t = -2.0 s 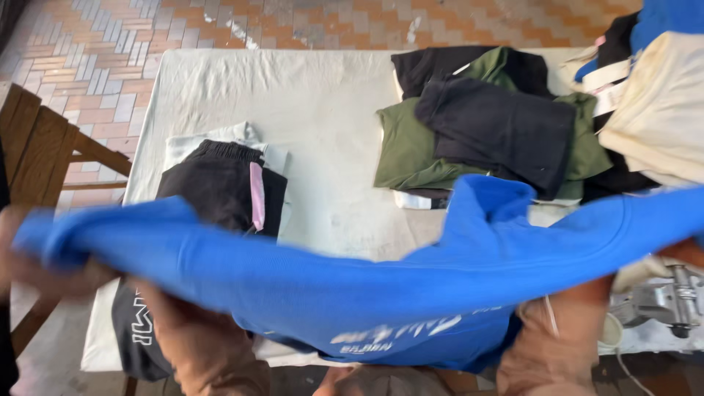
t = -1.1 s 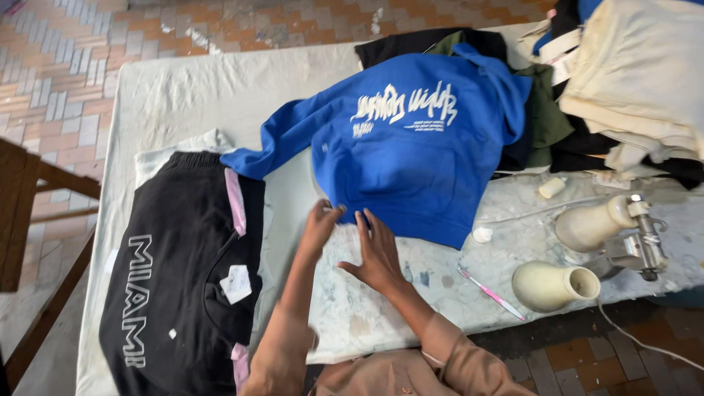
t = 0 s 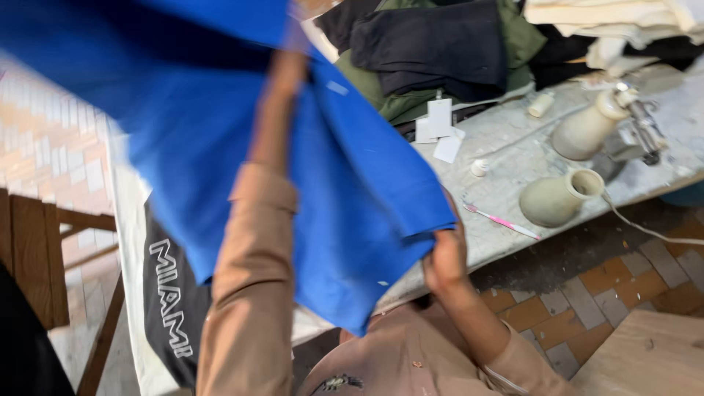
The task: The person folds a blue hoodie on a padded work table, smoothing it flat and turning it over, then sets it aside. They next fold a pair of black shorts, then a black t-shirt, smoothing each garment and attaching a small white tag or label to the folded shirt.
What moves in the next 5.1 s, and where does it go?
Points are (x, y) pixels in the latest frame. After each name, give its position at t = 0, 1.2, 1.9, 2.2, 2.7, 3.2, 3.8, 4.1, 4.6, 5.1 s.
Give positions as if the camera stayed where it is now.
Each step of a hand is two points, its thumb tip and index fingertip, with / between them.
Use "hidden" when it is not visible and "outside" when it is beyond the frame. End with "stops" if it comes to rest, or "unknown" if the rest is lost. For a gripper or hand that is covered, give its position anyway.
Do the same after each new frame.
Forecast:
blue hoodie with white print: (297, 165) (372, 221) (377, 251) (376, 252) (371, 243) (366, 230) (363, 222) (349, 224) (348, 217) (348, 207)
left hand: (310, 29)/(294, 11) (332, 338)/(333, 347) (346, 363)/(350, 359) (345, 362)/(351, 361) (343, 353)/(347, 352) (345, 373)/(336, 384) (301, 189)/(289, 185) (224, 180)/(207, 181) (289, 175)/(296, 161) (298, 184)/(308, 168)
right hand: (432, 215)/(424, 191) (495, 227)/(493, 234) (412, 312)/(409, 307) (424, 309)/(427, 306) (465, 298)/(462, 292) (514, 272)/(511, 268) (389, 91)/(397, 96) (359, 160)/(365, 136) (363, 131)/(341, 106) (368, 117)/(353, 106)

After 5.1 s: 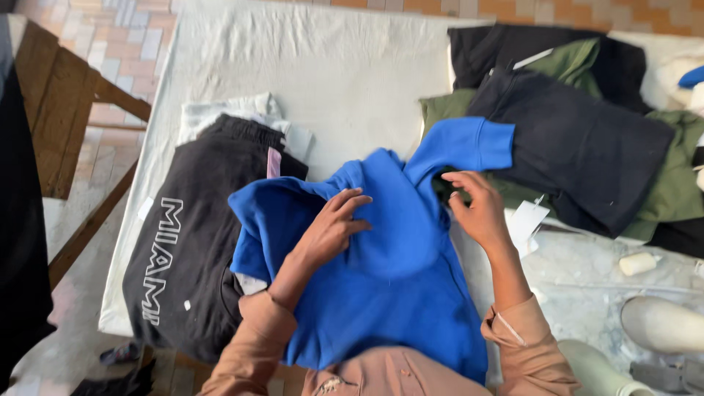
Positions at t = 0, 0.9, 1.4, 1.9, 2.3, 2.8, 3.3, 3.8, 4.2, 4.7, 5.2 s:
blue hoodie with white print: (380, 264) (361, 265) (380, 269) (377, 244) (359, 245) (361, 273) (358, 245) (359, 259) (363, 266) (335, 301) (452, 279)
left hand: (345, 219)/(363, 212) (320, 259)/(313, 274) (293, 101)/(284, 87) (312, 223)/(312, 211) (254, 242)/(216, 231) (112, 228)/(74, 224) (315, 377)/(299, 374) (294, 372)/(291, 361) (320, 369)/(330, 378) (137, 222)/(156, 195) (561, 158)/(564, 119)
right hand: (452, 195)/(443, 175) (404, 244)/(408, 227) (479, 162)/(470, 151) (634, 176)/(653, 165) (497, 182)/(551, 198) (545, 197)/(559, 198) (462, 302)/(486, 291) (483, 341)/(493, 342) outside/(345, 367) outside (524, 365)/(535, 351)

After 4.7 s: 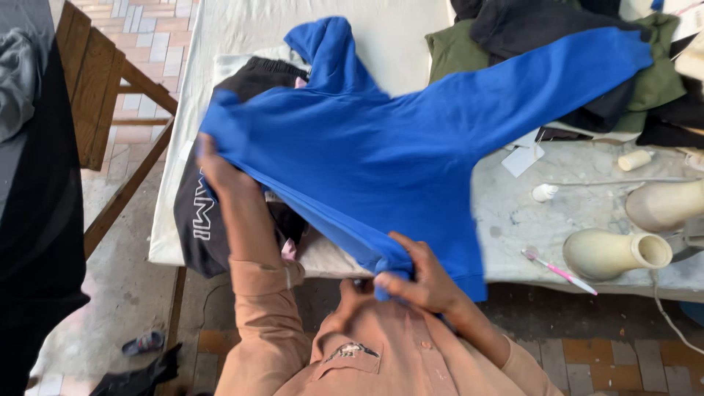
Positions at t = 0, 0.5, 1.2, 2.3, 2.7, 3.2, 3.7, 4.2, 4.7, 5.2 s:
blue hoodie with white print: (380, 171) (478, 145) (438, 176) (441, 168) (439, 173) (437, 187) (443, 174) (435, 158) (461, 112) (437, 129)
open cream plastic bottle: (614, 253) (614, 253) (614, 253) (614, 253) (614, 253) (614, 253) (615, 250) (578, 252) (441, 248) (425, 238)
left hand: (200, 127)/(214, 106) (559, 4)/outside (351, 217)/(350, 211) (353, 194)/(346, 177) (355, 205)/(340, 188) (414, 275)/(425, 256) (417, 278)/(427, 254) (420, 236)/(416, 228) (432, 82)/(426, 84) (398, 221)/(393, 197)
right hand: (376, 286)/(373, 258) (547, 203)/(555, 191) (509, 256)/(519, 258) (532, 267)/(521, 277) (453, 266)/(465, 258) (484, 261)/(489, 258) (610, 236)/(666, 248) (573, 262)/(609, 236) (438, 266)/(446, 230) (439, 253)/(434, 213)

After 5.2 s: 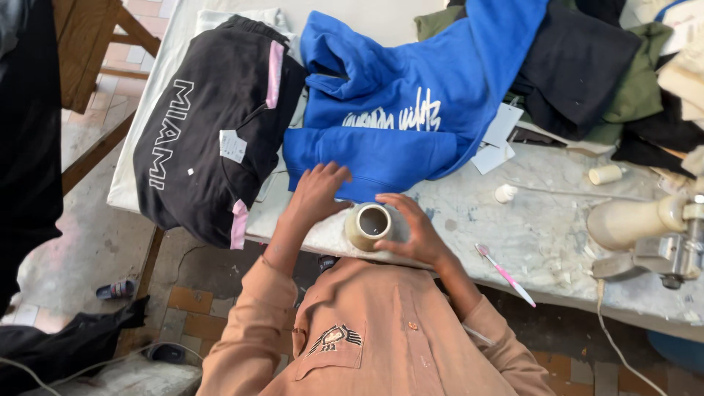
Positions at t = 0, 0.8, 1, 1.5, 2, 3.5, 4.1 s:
blue hoodie with white print: (401, 116) (397, 107) (391, 105) (403, 145) (402, 152) (407, 158) (407, 158)
left hand: (350, 204)/(348, 180) (340, 173)/(338, 162) (307, 174)/(303, 158) (347, 262)/(353, 255) (345, 268)/(345, 256) (359, 241)/(351, 243) (359, 208)/(357, 218)
right hand: (378, 241)/(381, 200) (348, 165)/(342, 155) (398, 172)/(384, 161) (420, 255)/(409, 248) (390, 256)/(402, 231) (383, 250)/(397, 241) (389, 256)/(392, 248)

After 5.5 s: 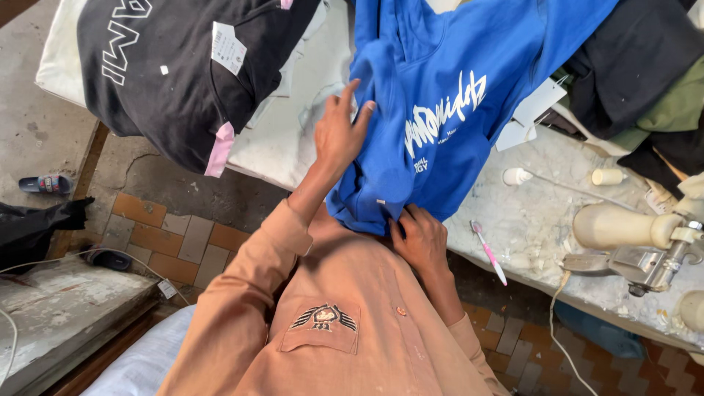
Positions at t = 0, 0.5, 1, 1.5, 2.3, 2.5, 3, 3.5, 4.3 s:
left hand: (371, 109)/(355, 85) (384, 151)/(366, 141) (376, 199)/(366, 186) (376, 203)/(364, 194) (373, 206)/(369, 200) (371, 207)/(364, 202) (363, 203)/(345, 189) (394, 207)/(358, 155) (404, 197)/(363, 166)
right hand: (393, 221)/(399, 213) (395, 209)/(415, 198) (382, 201)/(389, 196) (389, 194)/(393, 198) (387, 199)/(390, 200) (403, 196)/(411, 200) (450, 232)/(452, 228) (400, 207)/(421, 171) (603, 296)/(609, 300)

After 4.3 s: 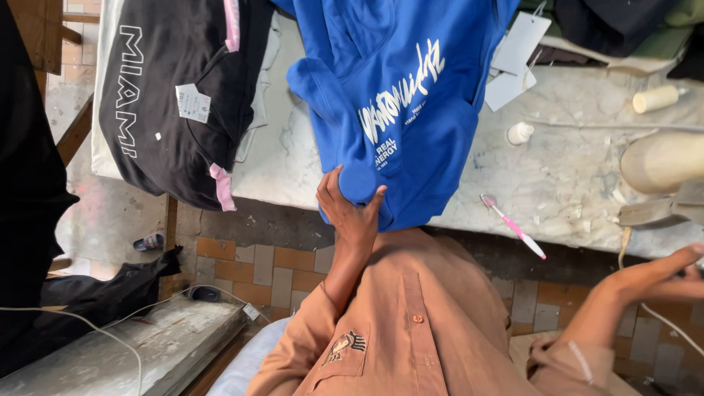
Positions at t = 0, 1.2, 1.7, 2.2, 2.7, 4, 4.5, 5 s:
blue hoodie with white print: (396, 116) (399, 80) (395, 81) stops
spray gun with cream tank: (668, 185) (578, 222) (449, 233) (455, 249) (459, 255) (452, 251) (453, 245) (457, 247)
left hand: (389, 188)/(339, 168) (371, 124)/(339, 91) (372, 127)/(341, 93) (372, 125)/(339, 91) (369, 118)/(326, 86) (372, 124)/(307, 88) (370, 124)/(310, 87) (366, 132)/(308, 86)
right hand: (688, 247)/(700, 251) (544, 249)/(561, 238) (444, 251)/(454, 235) (447, 263)/(457, 246) (449, 267)/(459, 251) (451, 267)/(462, 254) (445, 258)/(455, 244) (449, 267)/(461, 255)

